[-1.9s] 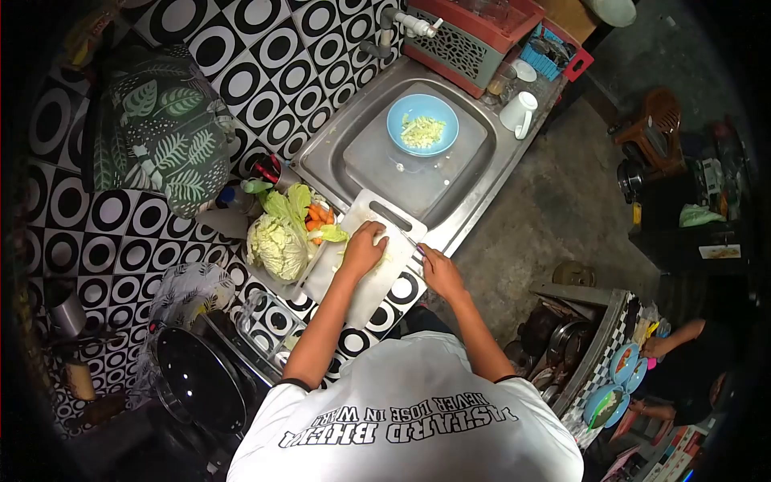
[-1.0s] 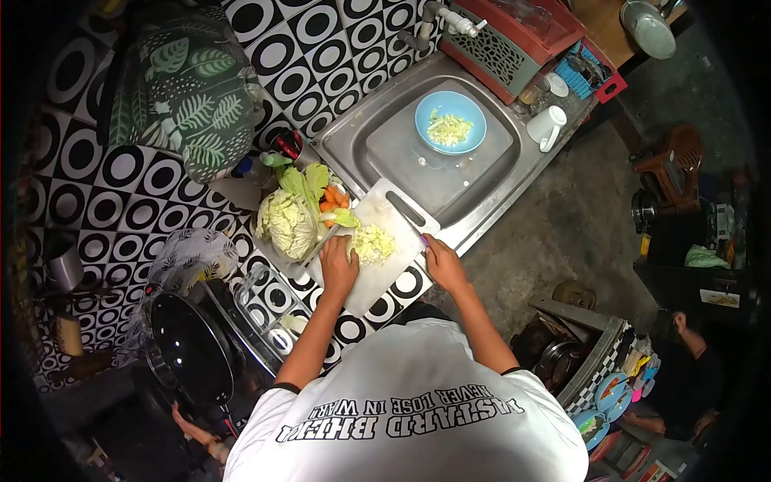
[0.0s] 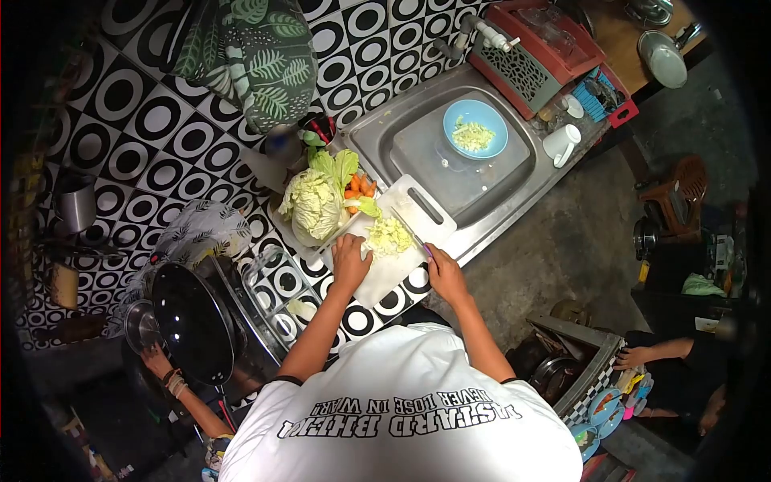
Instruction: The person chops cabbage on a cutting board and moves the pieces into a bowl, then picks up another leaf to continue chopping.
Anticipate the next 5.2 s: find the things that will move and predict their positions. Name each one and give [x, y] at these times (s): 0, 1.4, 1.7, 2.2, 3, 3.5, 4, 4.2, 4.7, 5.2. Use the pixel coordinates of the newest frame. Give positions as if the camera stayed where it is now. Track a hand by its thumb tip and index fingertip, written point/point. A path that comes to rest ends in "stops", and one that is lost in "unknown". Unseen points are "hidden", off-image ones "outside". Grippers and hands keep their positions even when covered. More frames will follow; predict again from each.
purple-handled kitchen knife: [417, 239] [393, 268] [391, 279] [387, 285] [383, 281] [384, 279] [382, 279] [383, 279] [377, 280] [375, 278]
small cabbage leaf piece: [364, 249] [349, 264] [357, 270] stops
left hand: [370, 254]/[364, 241] [347, 262]/[349, 259] [360, 271]/[360, 264] [363, 266]/[361, 261] stops
right hand: [431, 259]/[429, 245] [413, 289]/[408, 275] [409, 297]/[405, 282] [402, 305]/[401, 291] [397, 301]/[393, 285] [407, 301]/[395, 280] [410, 306]/[392, 281] [408, 308]/[393, 282] [399, 304]/[385, 280] [393, 300]/[385, 281]

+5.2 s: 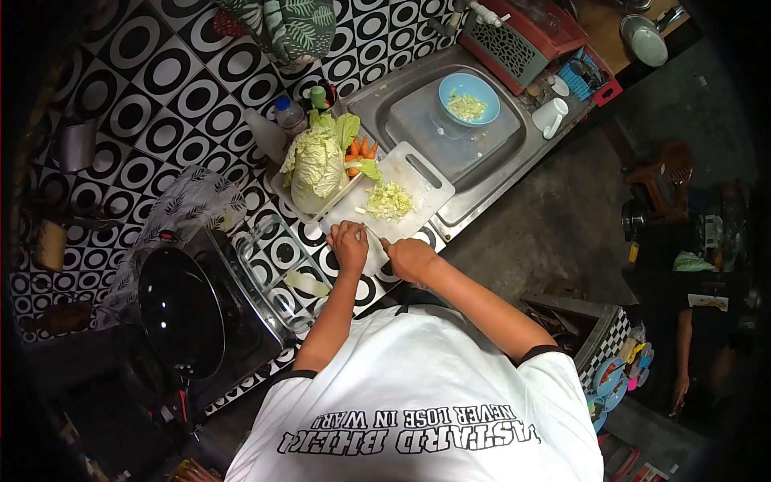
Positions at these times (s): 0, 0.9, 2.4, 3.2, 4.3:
right hand: [398, 260]/[389, 242] [394, 255]/[387, 243] [408, 276]/[390, 245] stops

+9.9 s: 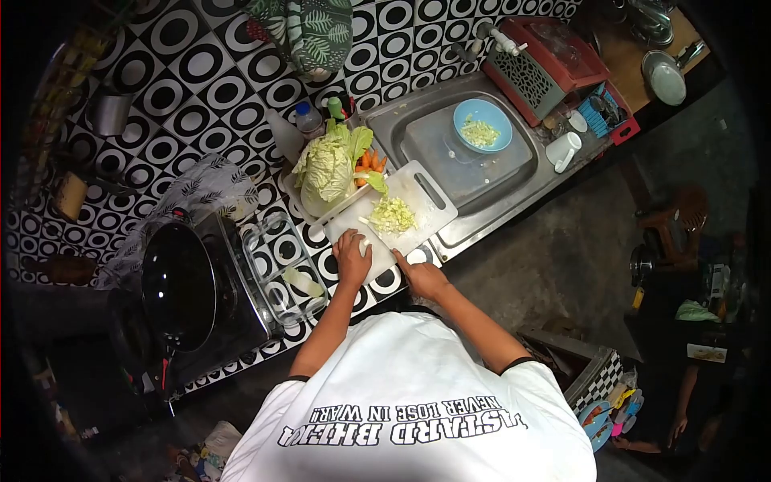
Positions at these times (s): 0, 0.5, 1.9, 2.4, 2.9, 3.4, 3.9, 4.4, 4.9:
right hand: [414, 278]/[397, 248] [401, 277]/[387, 248] [397, 282]/[380, 252] stops

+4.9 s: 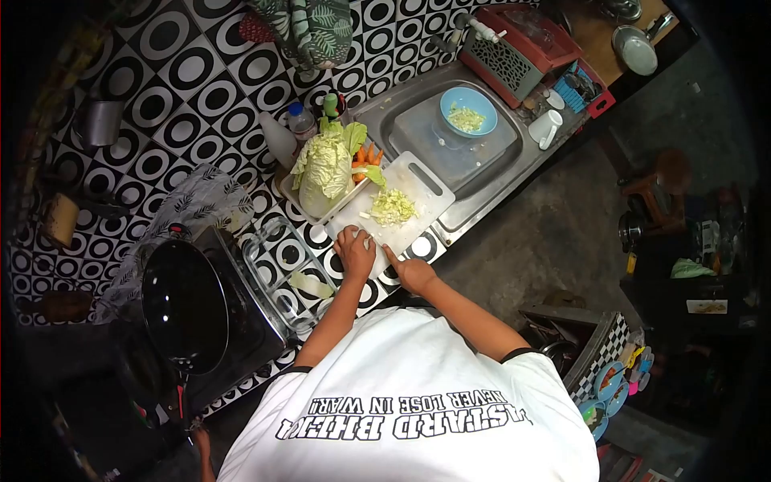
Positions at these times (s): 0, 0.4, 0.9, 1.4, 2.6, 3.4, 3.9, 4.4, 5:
right hand: [405, 274]/[387, 243] [412, 281]/[393, 252] [417, 286]/[400, 255] [410, 275]/[390, 246] [402, 275]/[388, 248] stops

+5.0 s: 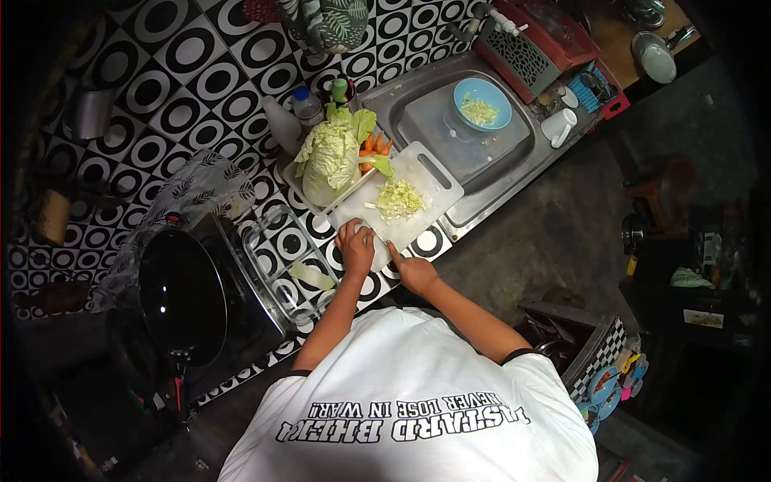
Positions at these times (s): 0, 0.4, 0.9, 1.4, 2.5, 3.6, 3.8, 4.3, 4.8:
purple-handled kitchen knife: [384, 241] [389, 230] [387, 245] [414, 231] [446, 211] [429, 232] [428, 233] [424, 237] [405, 244]
small cabbage leaf piece: [366, 234] [367, 236] [355, 237] [363, 234] [379, 199] [372, 232] stops
left hand: [372, 235]/[370, 233] [374, 235]/[371, 232] [361, 237]/[356, 229] [366, 234]/[364, 227] [384, 209]/[384, 201] [373, 237]/[373, 233] stops
right hand: [405, 270]/[390, 240] [414, 262]/[397, 233] [412, 272]/[396, 244] [438, 253]/[425, 231] [464, 232]/[458, 216] [451, 250]/[442, 234] [449, 252]/[442, 236] [445, 254]/[436, 238] [429, 260]/[419, 244]

